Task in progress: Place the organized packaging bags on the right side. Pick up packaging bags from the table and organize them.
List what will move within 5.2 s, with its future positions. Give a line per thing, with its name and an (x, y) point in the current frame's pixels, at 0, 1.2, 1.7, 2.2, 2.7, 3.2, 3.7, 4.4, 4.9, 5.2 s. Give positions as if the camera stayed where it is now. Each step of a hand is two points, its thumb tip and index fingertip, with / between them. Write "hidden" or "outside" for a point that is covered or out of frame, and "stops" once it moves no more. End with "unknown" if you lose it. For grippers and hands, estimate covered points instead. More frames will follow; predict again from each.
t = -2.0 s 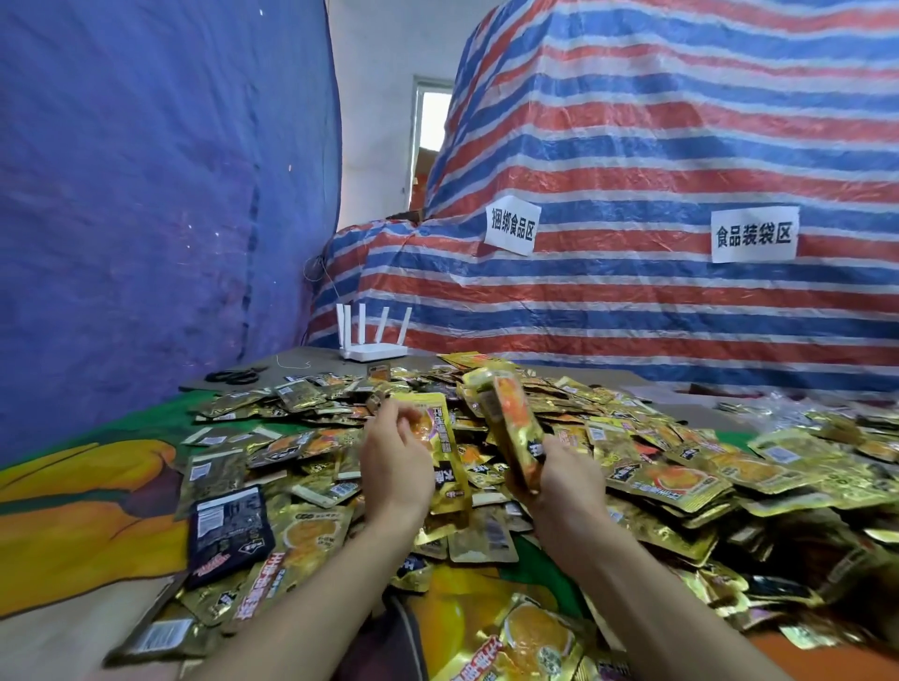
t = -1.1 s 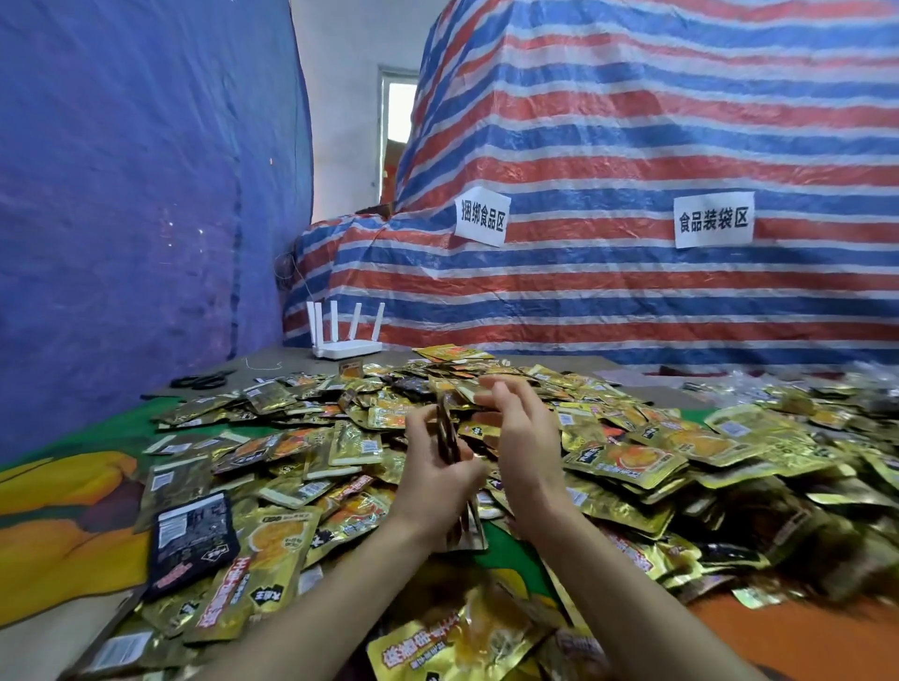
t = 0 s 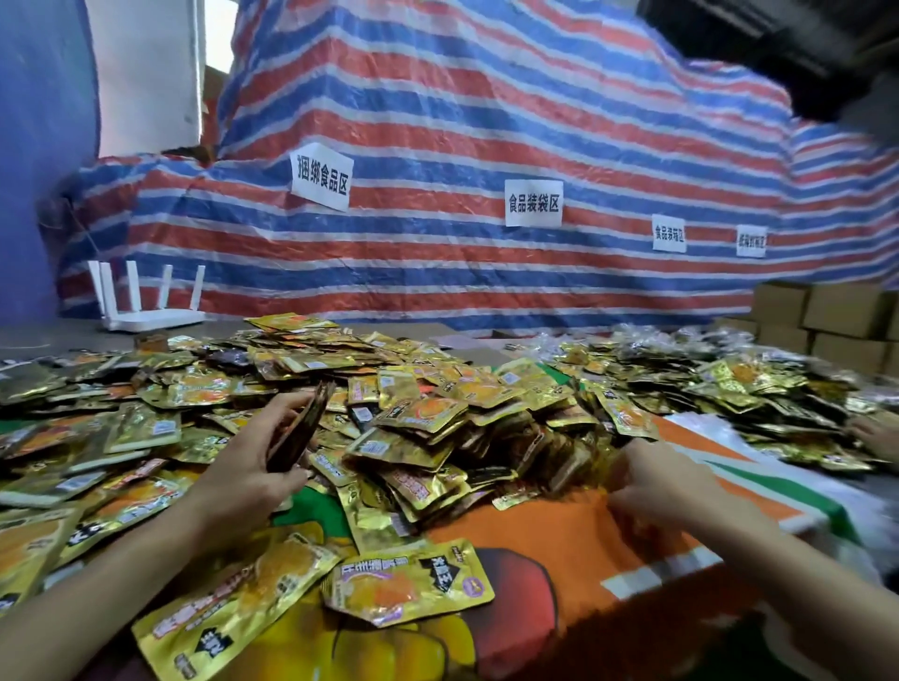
stack of gold snack packets: (299, 428) (292, 420) (264, 427) (259, 439) (251, 433) (213, 414) (219, 402) (262, 413) (249, 404) (275, 412)
left hand: (306, 475)/(325, 403) (304, 472)/(320, 405) (287, 452)/(317, 418) (268, 471)/(319, 432) (265, 449)/(303, 422) (226, 375)/(245, 398) (219, 364)/(268, 388) (262, 387)/(312, 404) (239, 377)/(301, 386) (291, 384)/(324, 403)
right hand: (619, 490)/(626, 488) (589, 408)/(591, 405) (303, 415)/(314, 396) (320, 436)/(311, 435) (353, 400)/(328, 376) (257, 445)/(273, 404) (222, 457)/(260, 380) (239, 453)/(283, 397) (244, 443)/(268, 396) (278, 411)/(280, 417)

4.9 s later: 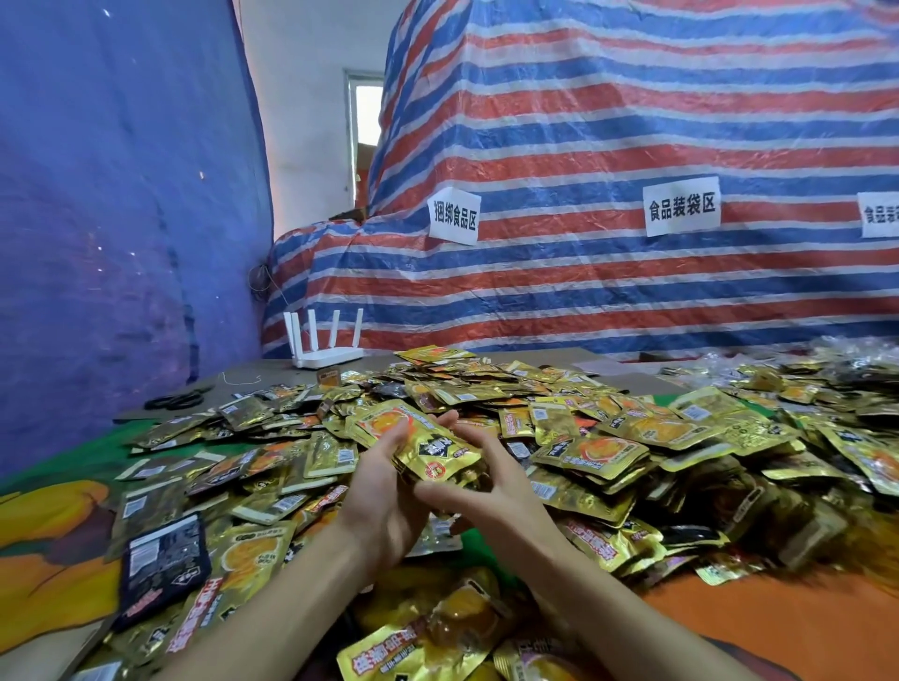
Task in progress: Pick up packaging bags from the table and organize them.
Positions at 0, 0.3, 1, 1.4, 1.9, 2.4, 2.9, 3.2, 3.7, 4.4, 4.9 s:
stack of gold snack packets: (417, 441) (440, 449) (608, 425) (618, 426) stops
stack of gold snack packets: hidden hidden hidden hidden hidden (416, 434) (421, 446) (420, 443) (438, 472) (430, 480) (437, 493)
left hand: (407, 413)/(462, 422) (456, 422)/(486, 440) (373, 488)/(382, 452) (380, 515)/(370, 465) (365, 486)/(376, 475) (355, 411)/(362, 393) (327, 430)/(319, 403) (335, 427)/(326, 408) (413, 445)/(418, 427) (404, 414)/(417, 421) (463, 492)/(469, 465)
right hand: (420, 482)/(435, 433) (446, 449)/(445, 454) (595, 409)/(642, 421) (428, 482)/(413, 445) (431, 474)/(433, 484) (470, 406)/(466, 404) (476, 387)/(485, 395) (469, 390)/(467, 409) (450, 400)/(448, 413) (424, 416)/(443, 432) (439, 402)/(432, 428)

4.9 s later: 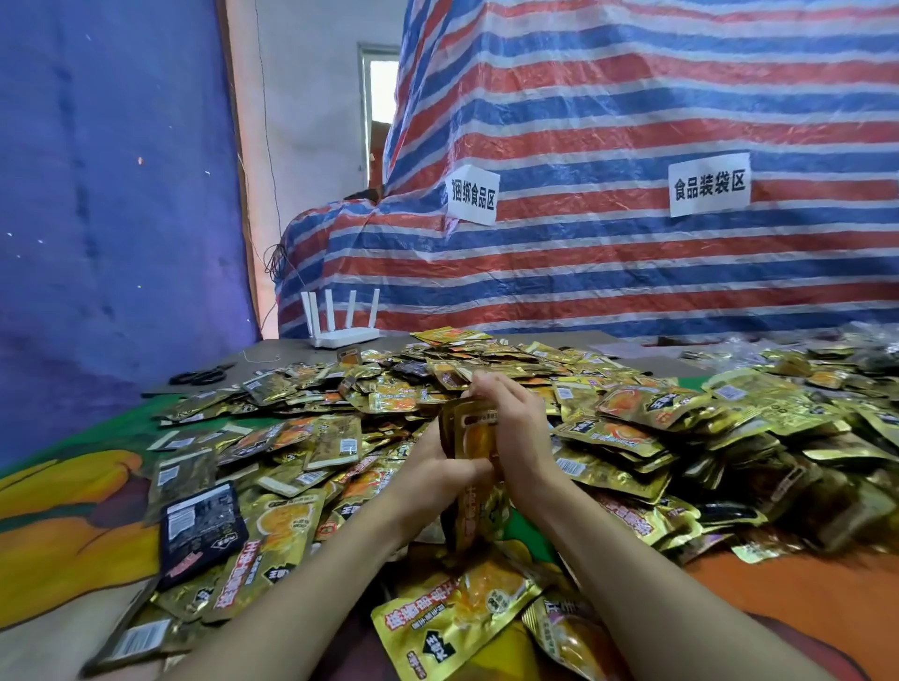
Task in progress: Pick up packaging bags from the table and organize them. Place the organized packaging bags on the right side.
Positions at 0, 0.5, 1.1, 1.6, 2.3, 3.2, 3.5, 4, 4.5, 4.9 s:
stack of gold snack packets: (471, 466) (483, 441) (469, 462) (470, 461) (465, 459) (445, 459) (447, 463) (445, 468) (438, 464) (443, 475)
left hand: (497, 466)/(501, 440) (520, 459)/(511, 441) (502, 455)/(500, 452) (513, 454)/(504, 453) (503, 457)/(495, 448) (475, 444)/(487, 437) (478, 450)/(493, 440) (481, 457)/(496, 441) (468, 448)/(500, 426) (475, 464)/(502, 449)
right hand: (472, 376)/(465, 402) (530, 383)/(539, 375) outside outside outside (483, 428)/(479, 419) (484, 433)/(484, 425) (484, 441)/(484, 435) (518, 432)/(510, 445) (528, 420)/(495, 393)

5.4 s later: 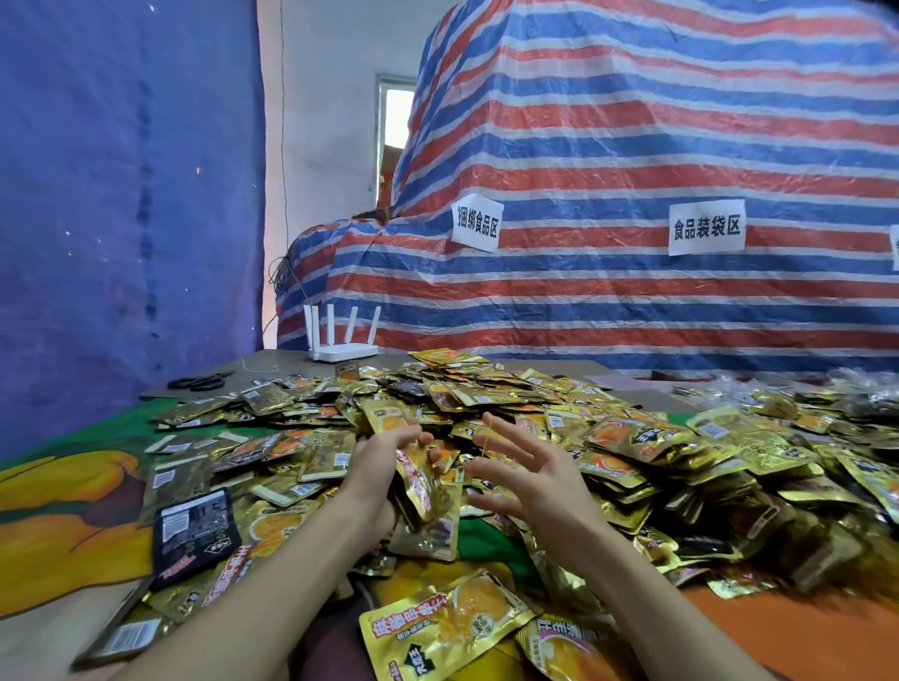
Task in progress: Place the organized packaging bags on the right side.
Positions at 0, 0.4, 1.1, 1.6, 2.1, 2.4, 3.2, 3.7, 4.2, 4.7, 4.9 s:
stack of gold snack packets: (403, 456) (404, 430) (431, 441) (488, 425) (713, 406) hidden hidden hidden hidden hidden hidden
stack of gold snack packets: hidden hidden hidden hidden hidden hidden hidden hidden (429, 471) (454, 482) (432, 465)
left hand: (425, 427)/(433, 435) (414, 391)/(430, 407) (422, 410)/(465, 408) (459, 404)/(463, 408) (486, 480)/(491, 476) (419, 471)/(431, 446) (353, 474)/(348, 459) (350, 436)/(357, 428) (362, 454)/(369, 439) (343, 400)/(334, 385) (351, 378)/(345, 387)
right hand: (465, 468)/(477, 417) (425, 484)/(442, 432) (435, 478)/(454, 442) (502, 417)/(514, 390) (698, 421)/(713, 420) (669, 386)/(684, 393) (395, 518)/(447, 494) (390, 522)/(446, 476) (405, 502)/(437, 426) (433, 491)/(446, 473) (438, 475)/(451, 460)

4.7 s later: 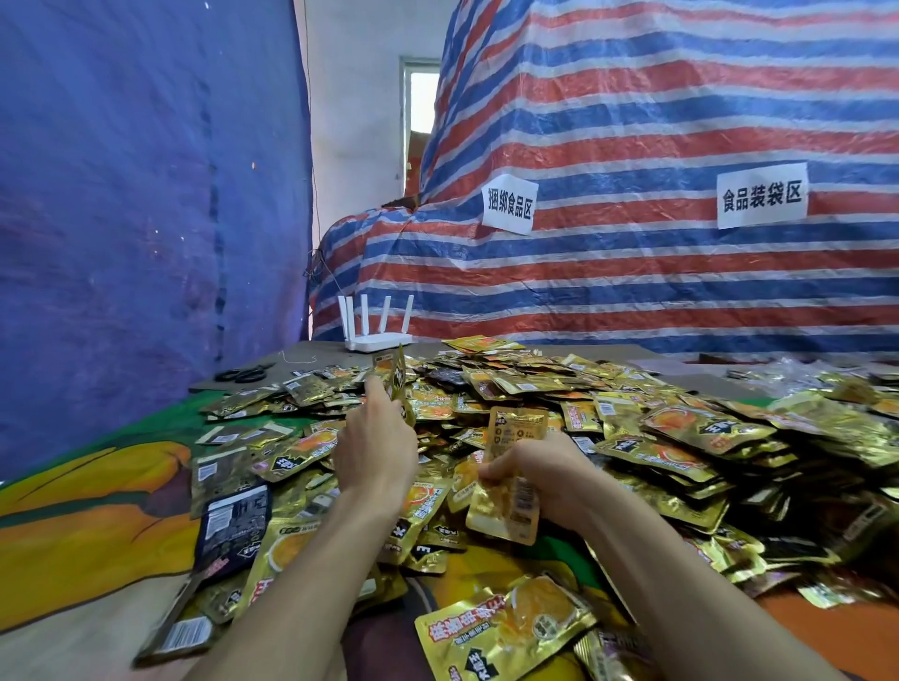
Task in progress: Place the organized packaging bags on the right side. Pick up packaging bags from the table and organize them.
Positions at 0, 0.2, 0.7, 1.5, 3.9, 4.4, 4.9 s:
stack of gold snack packets: (506, 475) (482, 457) (484, 433) (503, 431) hidden (530, 438) (485, 451)
left hand: (387, 390)/(376, 374) (395, 367)/(389, 377) (384, 390)/(404, 417) (467, 391)/(447, 381) unknown
right hand: (483, 484)/(495, 465) (488, 468)/(500, 452) (491, 420)/(507, 438) (512, 425)/(514, 420) outside outside (509, 425)/(510, 433)

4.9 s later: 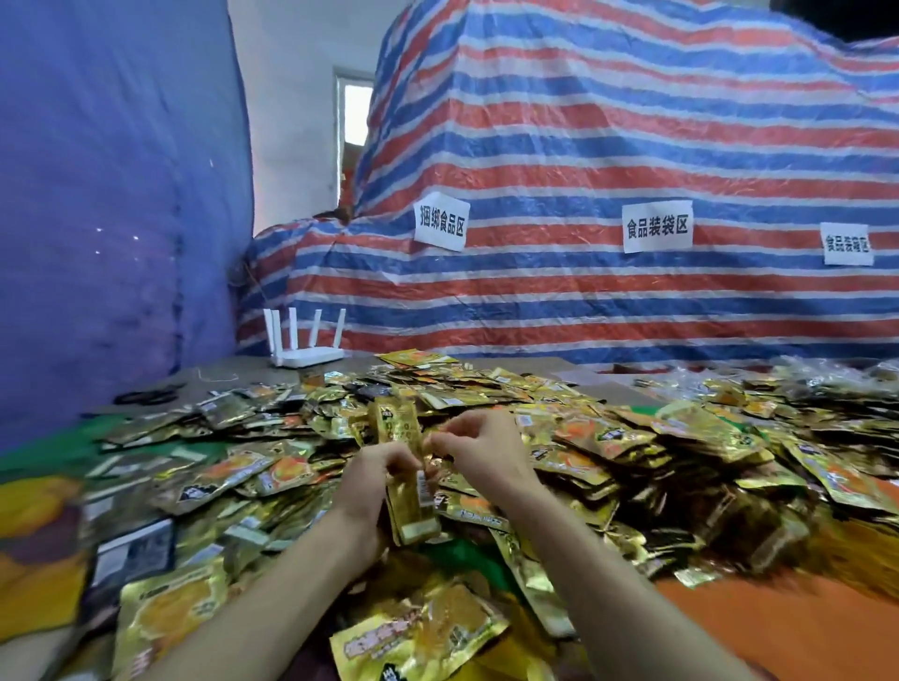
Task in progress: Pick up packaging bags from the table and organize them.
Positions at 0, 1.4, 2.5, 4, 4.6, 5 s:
stack of gold snack packets: (405, 468) (346, 434) (400, 456) hidden hidden hidden
left hand: (423, 467)/(436, 462) (353, 397)/(365, 413) (410, 415)/(442, 428) (380, 499)/(329, 472) (369, 506)/(343, 501) (329, 453)/(334, 457)
right hand: (429, 440)/(429, 448) (403, 460)/(421, 410) (379, 487)/(404, 414) (479, 459)/(481, 443) (393, 515)/(414, 511) (422, 495)/(414, 482)

